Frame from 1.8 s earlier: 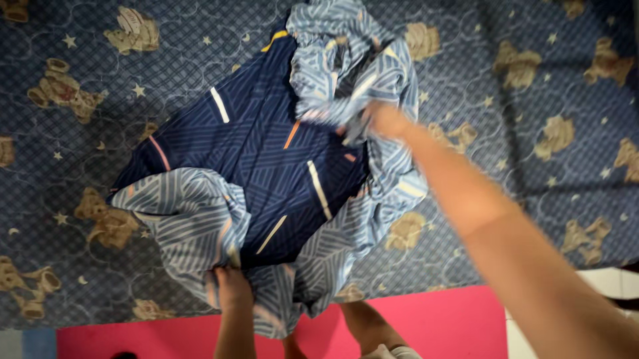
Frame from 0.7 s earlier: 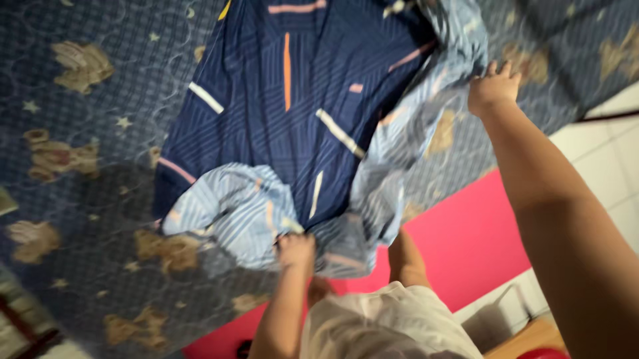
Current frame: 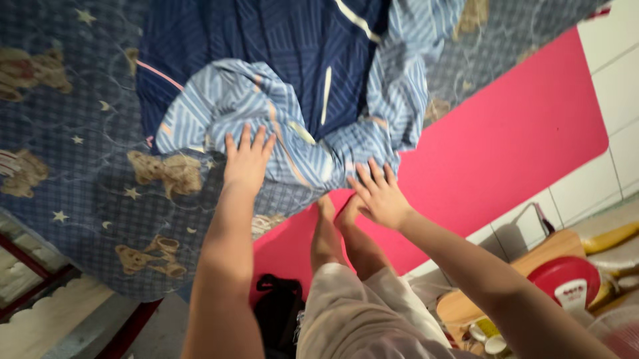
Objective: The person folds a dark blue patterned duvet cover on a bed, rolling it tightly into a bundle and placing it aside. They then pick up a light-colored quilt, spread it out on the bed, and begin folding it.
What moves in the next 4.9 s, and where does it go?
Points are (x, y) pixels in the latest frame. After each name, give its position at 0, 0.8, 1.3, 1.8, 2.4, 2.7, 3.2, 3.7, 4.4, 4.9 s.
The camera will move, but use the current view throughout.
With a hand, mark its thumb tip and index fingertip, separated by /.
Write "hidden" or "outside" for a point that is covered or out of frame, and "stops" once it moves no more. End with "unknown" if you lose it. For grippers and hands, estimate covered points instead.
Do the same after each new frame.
blue patterned duvet cover: (295, 85) (296, 82) (337, 80) (339, 98) (343, 85) (337, 91) (329, 102) (334, 93) (324, 97) (311, 83)
left hand: (261, 158)/(273, 135) (175, 104)/(173, 106) (359, 171)/(361, 163) (344, 158)/(342, 145) (341, 189)/(338, 148) (309, 177)/(322, 157) (299, 189)/(303, 171) (304, 187)/(320, 143) (312, 188)/(328, 169) (317, 190)/(329, 171)
right hand: (359, 209)/(350, 177) (358, 171)/(346, 149) (356, 185)/(355, 173) (355, 191)/(354, 174) (353, 191)/(341, 166) (360, 179)/(343, 162) (329, 211)/(327, 185) (337, 184)/(327, 146) (430, 5)/(469, 25) (320, 72)/(330, 26)

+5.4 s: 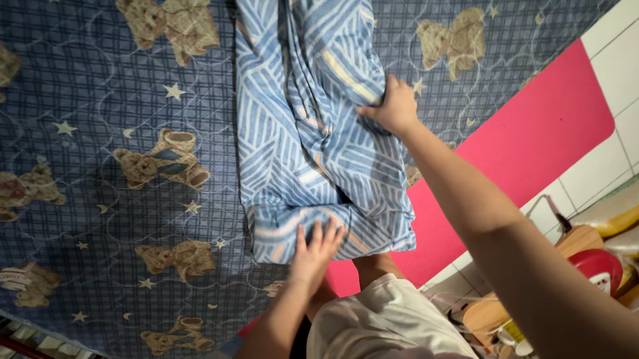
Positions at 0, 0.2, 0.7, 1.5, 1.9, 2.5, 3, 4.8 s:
blue patterned duvet cover: (318, 135) (319, 138) (321, 134) (319, 127) (323, 132) (319, 97) (314, 122) (257, 133)
left hand: (328, 247)/(341, 224) (324, 228)/(335, 210) (311, 190)/(318, 166) (317, 184)/(324, 164) (311, 196)/(322, 176) (325, 183)/(332, 150) (294, 207)/(300, 185) (317, 27)/(307, 4)
right hand: (364, 104)/(387, 74) (391, 104)/(401, 80) (358, 230)/(349, 197) (362, 182)/(346, 156) (366, 189)/(359, 164) (361, 184)/(340, 129) (328, 224)/(318, 180) outside

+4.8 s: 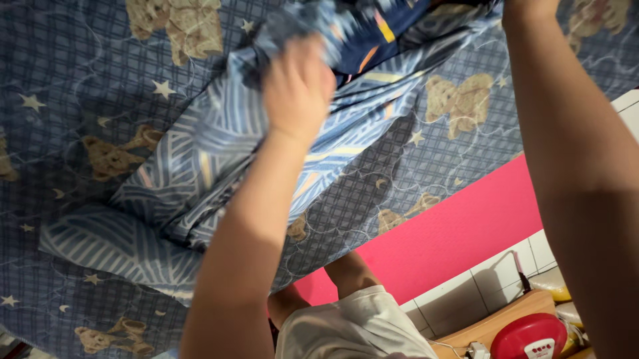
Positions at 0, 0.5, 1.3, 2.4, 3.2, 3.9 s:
blue patterned duvet cover: (245, 150) (267, 142) (218, 202) (292, 133) (339, 88) (320, 175)
left hand: (326, 66)/(320, 43) (322, 183)/(319, 149) (157, 284)/(173, 259) (206, 236)/(231, 217) (279, 156)/(247, 121) (284, 214)/(257, 207)
right hand: (515, 19)/outside (487, 77)/(522, 41) (205, 324)/(203, 292) (287, 214)/(298, 195) (315, 195)/(327, 144) (340, 241)/(344, 215)

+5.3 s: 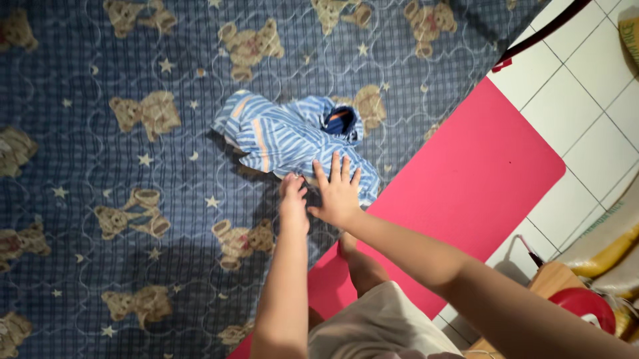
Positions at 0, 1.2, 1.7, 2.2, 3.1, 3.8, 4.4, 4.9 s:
blue patterned duvet cover: (295, 140) (323, 260) (360, 285) (350, 275) (530, 194) outside outside outside
left hand: (293, 178)/(294, 173) (253, 249)/(278, 222) (306, 246)/(327, 244) (311, 290)/(337, 233) (550, 206)/(531, 178) outside outside outside
right hand: (316, 206)/(317, 157) (361, 298)/(333, 254) (399, 300)/(381, 288) (415, 341)/(371, 283) (584, 274)/(568, 218) outside outside outside

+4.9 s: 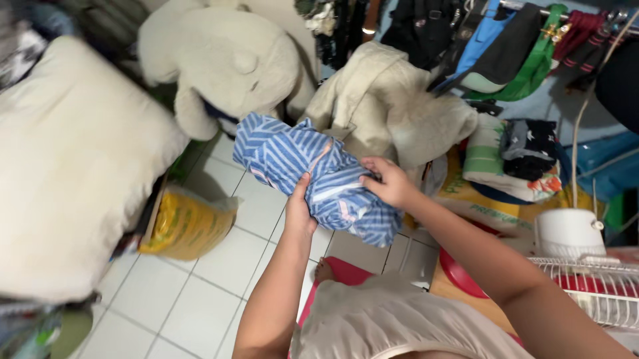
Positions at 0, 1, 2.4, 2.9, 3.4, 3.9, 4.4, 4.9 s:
blue patterned duvet cover: (319, 177) (364, 74) (215, 34) (214, 23) (220, 27) stops
cream quilt: (384, 105) (384, 105) (384, 105) (372, 103) (349, 93) (355, 108) (368, 109) (359, 117)
left hand: (306, 176)/(316, 172) (368, 61)/(377, 68) (199, 20)/(218, 29) (190, 10)/outside (310, 63)/(314, 37) (348, 110)/(348, 115) (360, 108)/(362, 96) (358, 122)/(368, 108)
right hand: (361, 179)/(363, 160) (393, 103)/(405, 54) (252, 53)/(261, 20) (367, 90)/(380, 99) (389, 82)/(396, 78) (377, 88)/(384, 85) (365, 111)/(379, 110) (378, 89)/(403, 91)

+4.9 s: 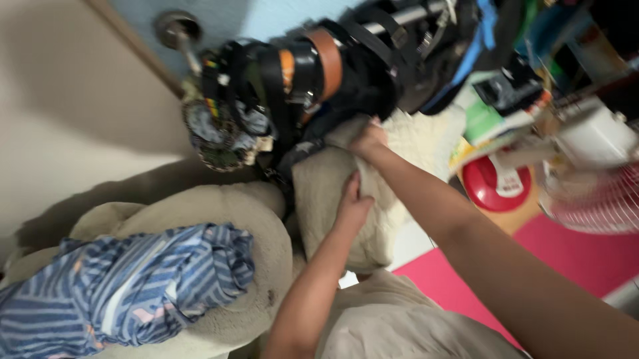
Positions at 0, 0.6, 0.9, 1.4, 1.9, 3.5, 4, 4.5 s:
cream quilt: (364, 189) (391, 215) (419, 231) outside outside outside outside outside
left hand: (370, 196)/(358, 170) (335, 189)/(327, 201) (365, 228)/(364, 238) (423, 275)/(407, 271) (538, 358)/(534, 351) outside outside outside
right hand: (350, 142)/(369, 122) (444, 219)/(437, 188) (477, 286)/(480, 251) outside outside unknown

